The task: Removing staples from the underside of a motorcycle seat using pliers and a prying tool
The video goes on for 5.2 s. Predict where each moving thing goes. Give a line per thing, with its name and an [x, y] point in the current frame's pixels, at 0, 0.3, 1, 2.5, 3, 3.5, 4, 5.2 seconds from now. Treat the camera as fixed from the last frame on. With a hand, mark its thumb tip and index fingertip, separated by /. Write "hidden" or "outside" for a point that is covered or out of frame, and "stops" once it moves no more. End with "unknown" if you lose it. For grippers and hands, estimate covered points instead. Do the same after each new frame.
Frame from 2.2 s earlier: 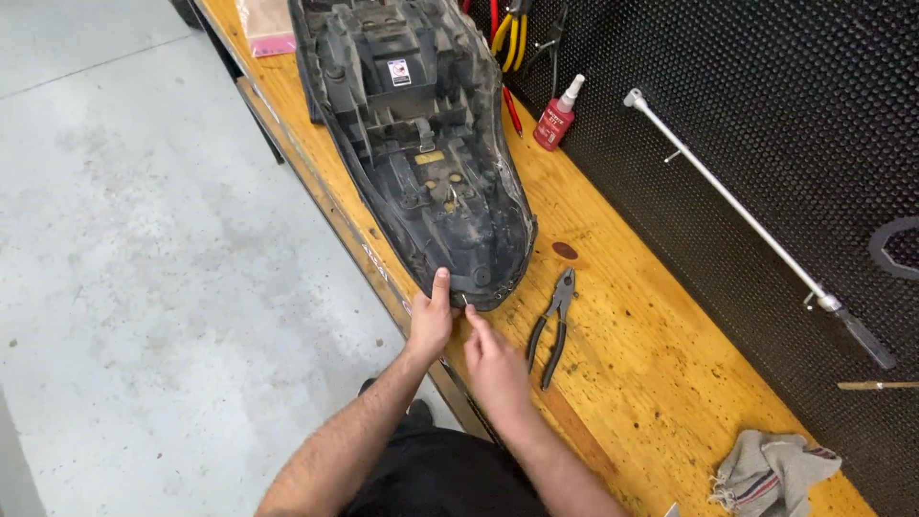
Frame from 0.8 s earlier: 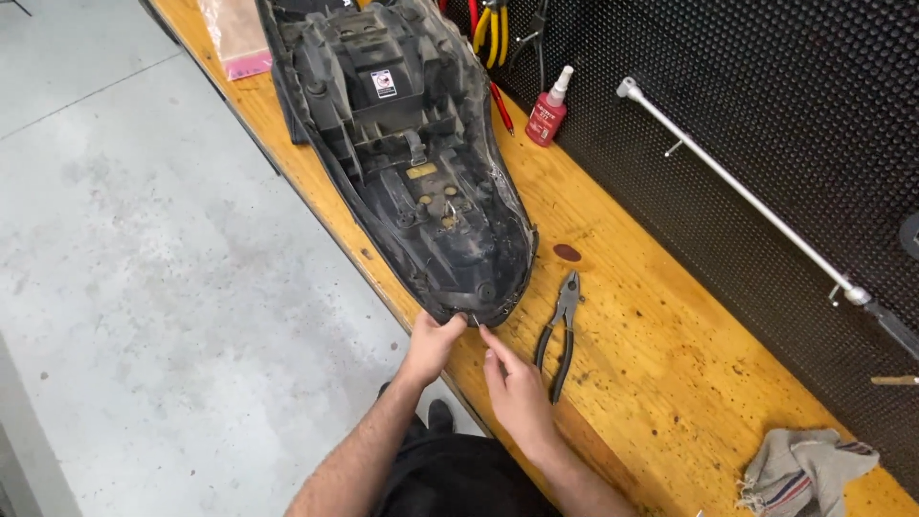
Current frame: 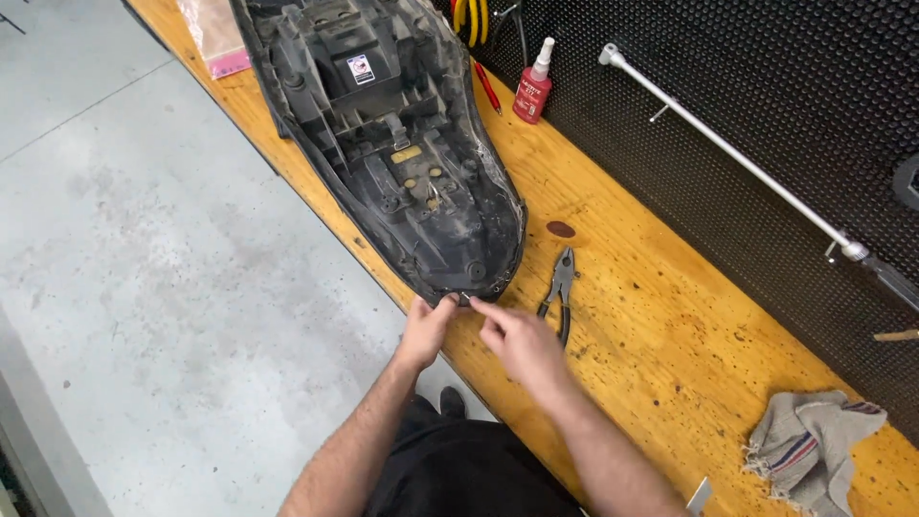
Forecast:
black motorcycle seat: [388, 118] [385, 117] [383, 119] [387, 120] [389, 119] [394, 121] [392, 118] [354, 111]
small clear-handled screwdriver: [482, 307] [483, 315] [473, 324] [469, 302] [472, 317] [477, 315] [471, 323] [432, 324]
left hand: [462, 291]/[465, 275] [462, 288]/[465, 269] [452, 286]/[461, 270] [462, 303]/[455, 274] [445, 282]/[462, 279] [434, 291]/[452, 295] [440, 291]/[453, 291] [393, 248]/[393, 253]
right hand: [489, 333]/[472, 308] [488, 336]/[472, 306] [475, 345]/[469, 323] [480, 324]/[469, 307] [474, 333]/[465, 319] [479, 326]/[472, 321] [467, 323]/[465, 310] [422, 339]/[421, 315]

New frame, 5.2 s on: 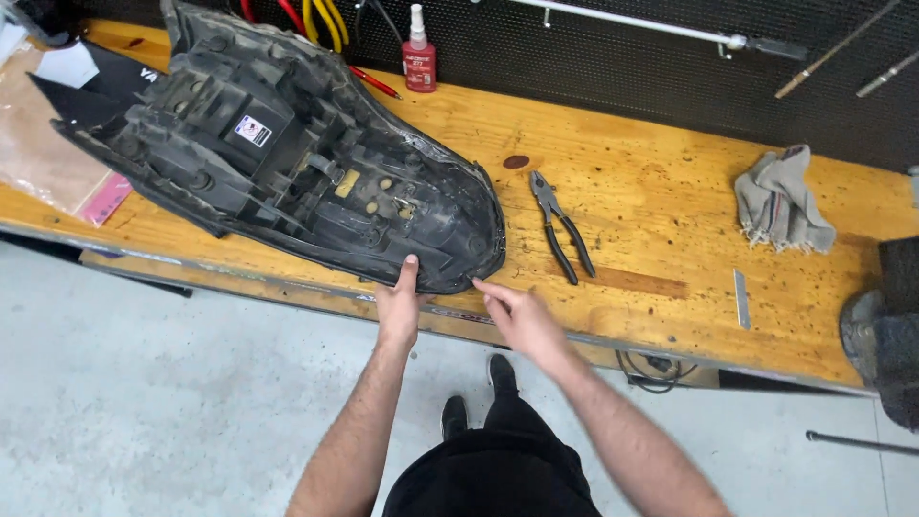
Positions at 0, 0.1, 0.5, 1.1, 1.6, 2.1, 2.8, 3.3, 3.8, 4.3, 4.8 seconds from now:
black-handled pliers: [556, 220] [556, 220] [556, 220] [556, 220] [556, 220] [556, 220] [556, 220] [556, 220] [556, 220] [573, 214] [548, 274]
small clear-handled screwdriver: [491, 293] [489, 288] [480, 277] [484, 303] [476, 306] [480, 307] [488, 294] [590, 283] [623, 244] [624, 263] [624, 263]
right hand: [492, 311]/[477, 293] [497, 305]/[475, 293] [486, 282]/[482, 288] [487, 317]/[470, 305] [472, 322]/[459, 303] [468, 314]/[459, 299] [473, 279]/[467, 290] [570, 291]/[579, 274] [596, 245]/[604, 240] [566, 230]/[577, 246] [571, 302]/[561, 278]

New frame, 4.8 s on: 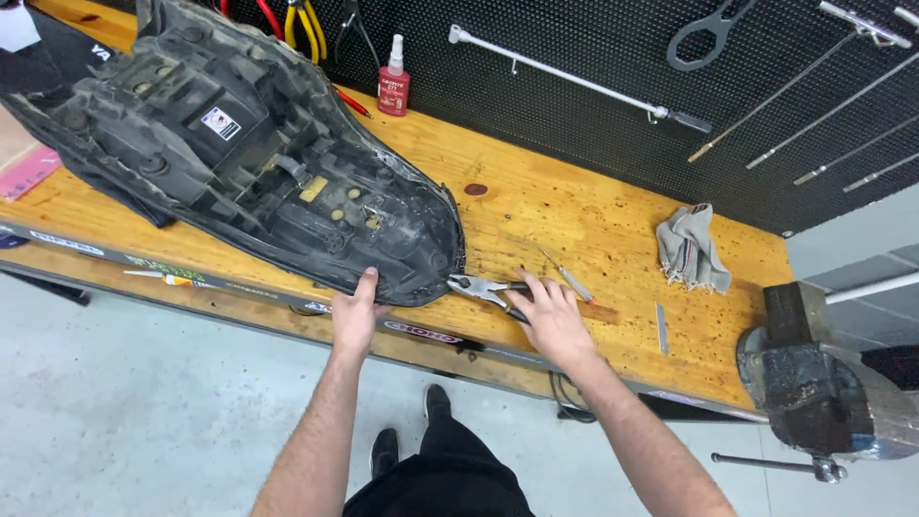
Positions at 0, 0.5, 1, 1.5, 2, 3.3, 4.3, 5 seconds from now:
black-handled pliers: [498, 293] [491, 294] [480, 303] [502, 293] [492, 295] [518, 284] [469, 320] [525, 287]
right hand: [519, 319]/[511, 296] [517, 314]/[508, 294] [490, 336]/[489, 323] [520, 323]/[512, 307] [514, 326]/[501, 303] [536, 317]/[525, 292] [478, 351]/[475, 364] [545, 320]/[535, 297]

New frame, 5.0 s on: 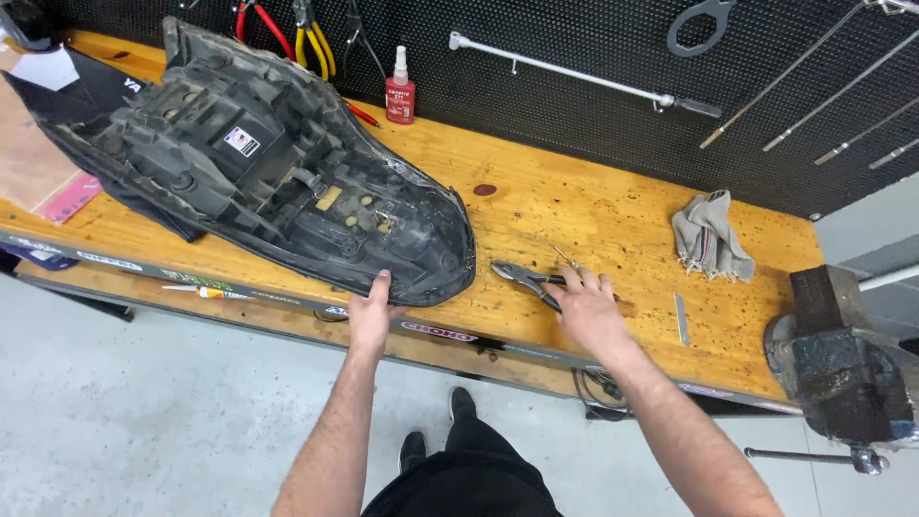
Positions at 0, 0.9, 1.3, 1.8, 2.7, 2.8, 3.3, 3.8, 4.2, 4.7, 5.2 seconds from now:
black motorcycle seat: [280, 174] [281, 175] [280, 176] [283, 173] [276, 177] [276, 175] [279, 172] [284, 171] [289, 170] [295, 162] [302, 163]
black-handled pliers: [536, 283] [508, 287] [480, 301] [470, 317] [470, 356] [470, 362] [542, 312] [541, 289] [544, 296] stops
small clear-handled screwdriver: [573, 264] [573, 264] [573, 264] [573, 264] [573, 264] [573, 264] [573, 264] [573, 264] [578, 256] [589, 243] [545, 251]
left hand: [384, 274]/[380, 281] [385, 278]/[383, 281] [385, 274]/[381, 276] [386, 280]/[385, 284] [382, 272]/[391, 281] [383, 271]/[387, 281] [384, 273]/[383, 280] [407, 278]/[386, 299] [425, 300]/[428, 296] [420, 311]/[423, 308] [396, 284]/[407, 297]
right hand: [558, 315]/[548, 293] [537, 314]/[523, 300] [511, 324]/[496, 307] [486, 354]/[482, 355] [478, 392]/[462, 397] [467, 400]/[454, 401] [549, 353]/[556, 342] [546, 316]/[562, 313] [561, 284]/[572, 277] [578, 256]/[581, 251] [546, 351]/[571, 370]

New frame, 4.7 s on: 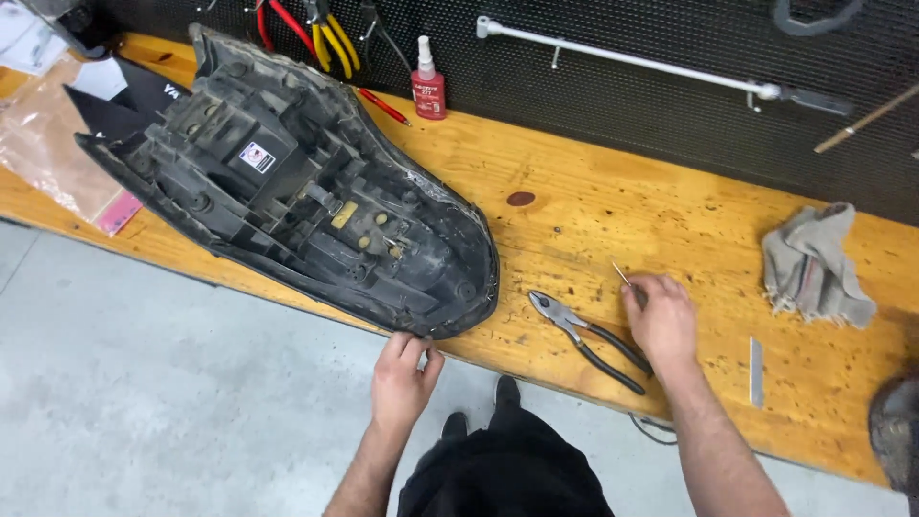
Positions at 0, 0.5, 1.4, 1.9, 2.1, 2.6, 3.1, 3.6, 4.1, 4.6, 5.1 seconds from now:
black motorcycle seat: [297, 191] [304, 192] [286, 191] [279, 191] [286, 191] stops
small clear-handled screwdriver: [632, 289] [574, 307] [441, 348] [424, 366] [431, 360] [422, 365] [428, 364] [418, 365] [416, 359] [411, 366] [416, 369]
left hand: [429, 349]/[430, 347] [401, 322]/[416, 332] [426, 337]/[434, 331] [424, 332]/[428, 333] [428, 341]/[433, 326] [423, 348]/[429, 321] [422, 350]/[432, 331] [422, 349]/[430, 326] [410, 329]/[423, 318] [414, 338]/[423, 332] [411, 336]/[424, 336]
right hand: [624, 290]/[630, 282] [532, 466]/[566, 485] [435, 361]/[442, 337] [420, 357]/[420, 351] [426, 366]/[433, 352] [441, 388]/[432, 365] [441, 382]/[429, 365] [435, 387]/[425, 364] [431, 386]/[428, 367] [415, 375]/[413, 369] [423, 374]/[431, 356]

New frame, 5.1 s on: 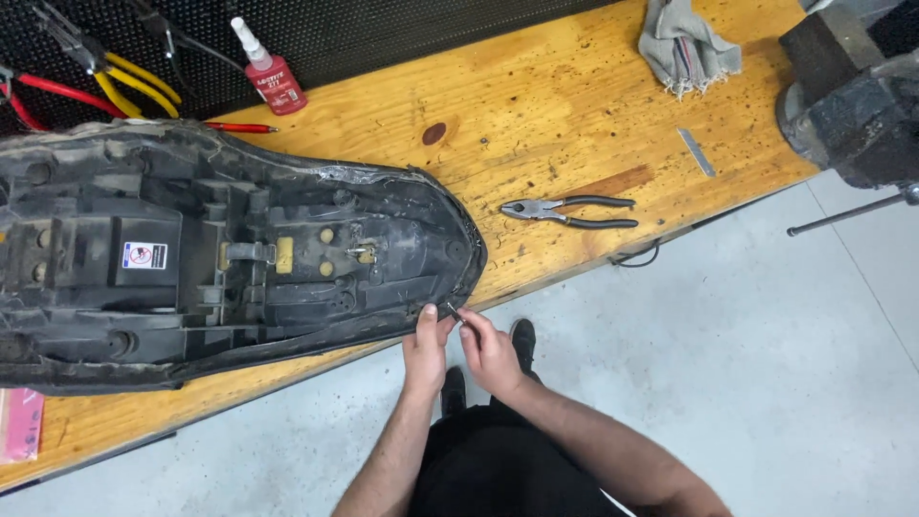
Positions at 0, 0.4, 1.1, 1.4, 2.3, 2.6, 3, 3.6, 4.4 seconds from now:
black-handled pliers: [561, 211] [561, 211] [561, 211] [561, 211] [560, 203] [522, 291] [516, 330] [513, 300] [504, 328]
small clear-handled screwdriver: [465, 323] [466, 324] [535, 293] [517, 269] [519, 252] stops
left hand: [431, 306]/[437, 302] [431, 307]/[437, 308] [447, 303]/[440, 288] [445, 294]/[429, 277] [450, 301]/[432, 280] [453, 302]/[434, 280] [451, 305]/[434, 284] [450, 310]/[443, 288] [447, 308]/[455, 299]
right hand: [465, 329]/[460, 310] [468, 319]/[461, 325] [525, 300]/[529, 288] [513, 276]/[513, 264] [577, 233]/[591, 222] [540, 310]/[555, 311] [524, 342]/[542, 362] [517, 307]/[545, 319] [509, 348]/[520, 346]

